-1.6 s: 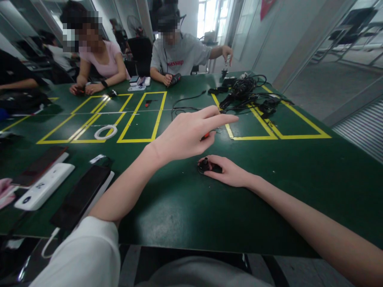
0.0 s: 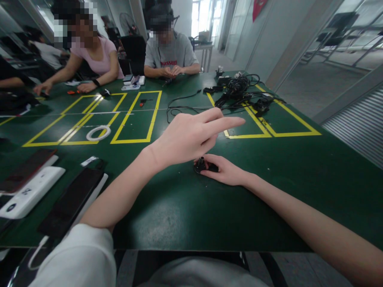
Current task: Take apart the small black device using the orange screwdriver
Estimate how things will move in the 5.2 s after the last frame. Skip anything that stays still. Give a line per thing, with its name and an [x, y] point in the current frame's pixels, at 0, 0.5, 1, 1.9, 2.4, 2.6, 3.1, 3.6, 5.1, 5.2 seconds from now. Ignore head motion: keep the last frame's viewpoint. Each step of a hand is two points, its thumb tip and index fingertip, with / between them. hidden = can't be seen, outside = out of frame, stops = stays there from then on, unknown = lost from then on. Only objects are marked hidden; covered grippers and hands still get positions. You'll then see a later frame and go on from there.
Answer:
left hand: [207, 133]/[238, 123] [210, 138]/[236, 130] [211, 138]/[241, 129] [208, 135]/[231, 131] [207, 134]/[230, 131] [209, 140]/[235, 130] [210, 140]/[232, 134] [210, 140]/[233, 135] [209, 141]/[237, 135] [209, 141]/[236, 133]

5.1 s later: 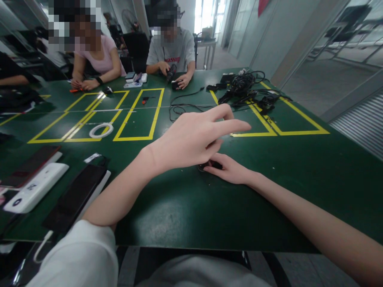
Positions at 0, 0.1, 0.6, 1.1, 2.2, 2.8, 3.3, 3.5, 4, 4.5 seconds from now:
left hand: [214, 138]/[242, 132] [214, 139]/[242, 131] [214, 142]/[241, 134] [213, 136]/[252, 119] [212, 140]/[243, 129] [214, 140]/[244, 132] [215, 139]/[248, 130] [215, 141]/[247, 127] [212, 139]/[246, 126] [212, 138]/[243, 127]

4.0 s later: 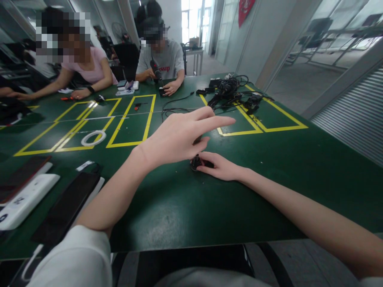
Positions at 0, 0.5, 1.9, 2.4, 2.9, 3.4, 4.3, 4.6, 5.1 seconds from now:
left hand: [201, 138]/[230, 125] [201, 138]/[227, 126] [200, 138]/[220, 141] [201, 130]/[204, 152] [208, 140]/[199, 140] [206, 131]/[205, 136] [200, 136]/[222, 129] [201, 136]/[224, 128] [205, 138]/[224, 129]

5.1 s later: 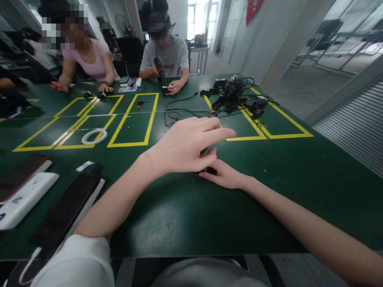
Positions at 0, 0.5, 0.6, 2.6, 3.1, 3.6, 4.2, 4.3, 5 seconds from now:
orange-handled screwdriver: [205, 152] [203, 152] [202, 152] hidden hidden [203, 156] [205, 140] [204, 143] [200, 154]

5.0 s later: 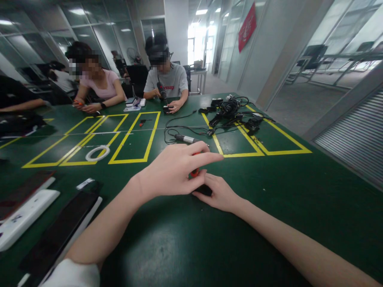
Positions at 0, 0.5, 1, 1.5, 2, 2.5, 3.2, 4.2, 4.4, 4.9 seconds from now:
orange-handled screwdriver: [195, 173] [196, 176] [198, 179] [197, 174] [195, 169] [193, 166] [195, 165] [194, 166] [194, 164] [191, 162]
left hand: [201, 169]/[220, 160] [203, 167]/[223, 161] [207, 175]/[226, 163] [205, 168]/[223, 160] [210, 162]/[203, 168] [199, 154]/[200, 164] [200, 156]/[200, 155] [200, 159]/[201, 154] [205, 163]/[202, 155] [207, 159]/[194, 165]

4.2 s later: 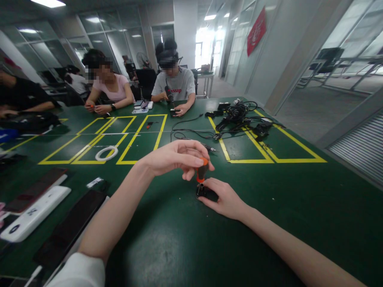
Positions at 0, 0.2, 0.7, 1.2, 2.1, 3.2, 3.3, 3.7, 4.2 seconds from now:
orange-handled screwdriver: [202, 171] [201, 169] [198, 166] hidden hidden [206, 170] [208, 168] [201, 163] [185, 186]
left hand: [208, 165]/[208, 159] [213, 168]/[209, 161] [214, 165]/[201, 170] [208, 167]/[221, 156] [215, 168]/[226, 157] [218, 164]/[217, 161] [224, 171]/[213, 169] [211, 162]/[204, 164] [193, 168]/[190, 171]

